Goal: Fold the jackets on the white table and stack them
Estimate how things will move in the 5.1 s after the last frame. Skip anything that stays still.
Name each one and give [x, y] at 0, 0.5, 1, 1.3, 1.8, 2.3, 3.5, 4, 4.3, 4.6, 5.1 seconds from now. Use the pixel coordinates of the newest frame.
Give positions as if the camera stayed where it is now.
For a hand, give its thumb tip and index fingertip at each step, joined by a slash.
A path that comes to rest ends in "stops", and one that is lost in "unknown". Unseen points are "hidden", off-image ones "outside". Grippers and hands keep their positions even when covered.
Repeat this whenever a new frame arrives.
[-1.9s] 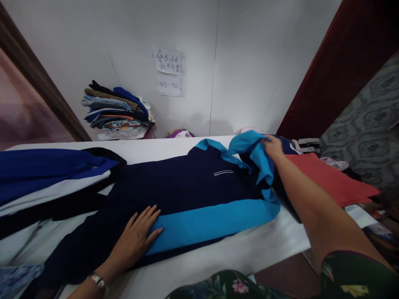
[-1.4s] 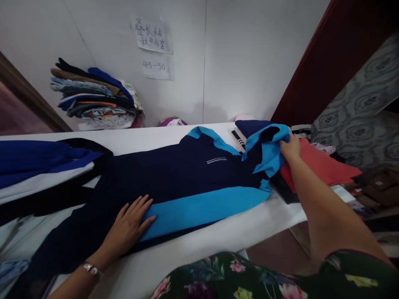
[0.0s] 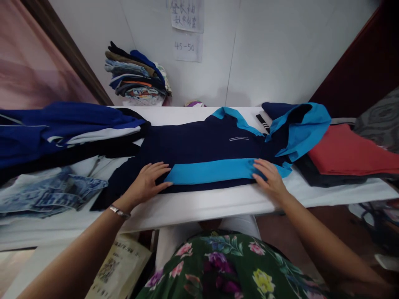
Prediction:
left hand: [171, 181]/[171, 170] [134, 175]/[148, 163] [132, 184]/[147, 174] [131, 186]/[145, 175] [170, 170]/[167, 158] [163, 168]/[165, 161] [154, 170]/[164, 167] [165, 166]/[162, 157] [165, 168]/[162, 160] [179, 159]/[173, 151] [185, 155]/[181, 150]
right hand: [255, 175]/[251, 165] [263, 171]/[249, 160] [264, 172]/[251, 161] [267, 173]/[253, 162] [273, 174]/[258, 161] [271, 177]/[258, 161] [244, 179]/[243, 165] [230, 174]/[227, 161] [226, 175]/[223, 163] [226, 176]/[223, 163] [230, 174]/[226, 165]

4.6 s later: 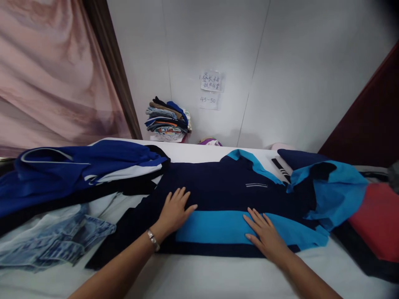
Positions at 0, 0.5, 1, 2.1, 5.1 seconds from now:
navy and turquoise hooded jacket: [221, 201] [220, 201] [221, 202] [225, 209] [220, 215]
left hand: [194, 205]/[189, 193] [201, 200]/[196, 191] [200, 197]/[196, 187] [200, 197]/[196, 188] [153, 201]/[163, 192]
right hand: [245, 234]/[241, 215] [250, 233]/[245, 218] [246, 160]/[245, 156] [292, 198]/[292, 188] [289, 200]/[289, 190]

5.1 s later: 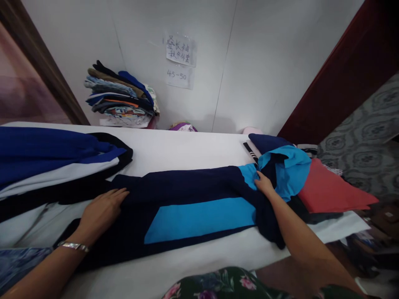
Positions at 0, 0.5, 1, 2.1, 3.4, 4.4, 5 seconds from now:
left hand: [112, 205]/[126, 192] [115, 210]/[129, 194] [127, 177]/[130, 174] [151, 186]/[147, 176] [140, 203]/[146, 195] [163, 192]/[163, 181] [166, 191]/[161, 179]
right hand: [256, 180]/[256, 171] [250, 172]/[251, 166] [244, 169]/[242, 165] [237, 169]/[235, 166] [239, 195]/[230, 188] [243, 173]/[245, 168] [244, 171]/[239, 165]

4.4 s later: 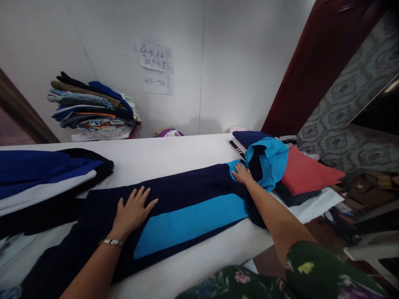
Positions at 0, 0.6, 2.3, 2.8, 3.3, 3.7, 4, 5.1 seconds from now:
navy and turquoise hooded jacket: [186, 204] [185, 206] [186, 202] [187, 205] [189, 206] [192, 209] [190, 209] [195, 207]
right hand: [232, 170]/[233, 165] [233, 168]/[227, 163] [263, 198]/[261, 197] [278, 198]/[274, 192] [286, 203]/[276, 194] [282, 213]/[276, 204] [285, 206]/[277, 195] [246, 190]/[248, 169]

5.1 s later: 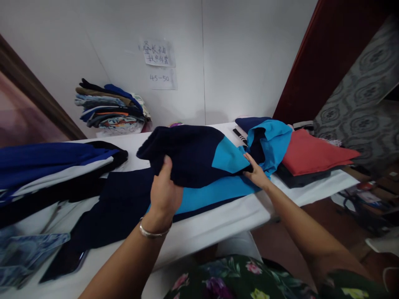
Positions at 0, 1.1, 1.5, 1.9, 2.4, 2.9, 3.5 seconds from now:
left hand: [161, 154]/[169, 144] [129, 172]/[128, 170] [135, 183]/[127, 178] [134, 188]/[129, 182] [164, 177]/[159, 169] [163, 179]/[155, 171] [166, 178]/[156, 172]
right hand: [244, 172]/[246, 152] [234, 149]/[233, 146] [233, 149]/[232, 147] [234, 150]/[232, 148] [212, 158]/[212, 153] [224, 154]/[227, 149] [203, 174]/[202, 166]

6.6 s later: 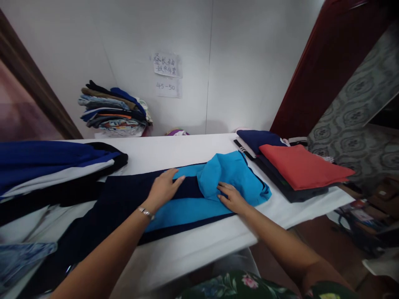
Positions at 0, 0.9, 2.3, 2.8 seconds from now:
left hand: [184, 177]/[179, 171] [188, 176]/[189, 172] [170, 186]/[174, 181] [170, 187]/[174, 182]
right hand: [218, 195]/[214, 187] [216, 203]/[211, 191] unknown

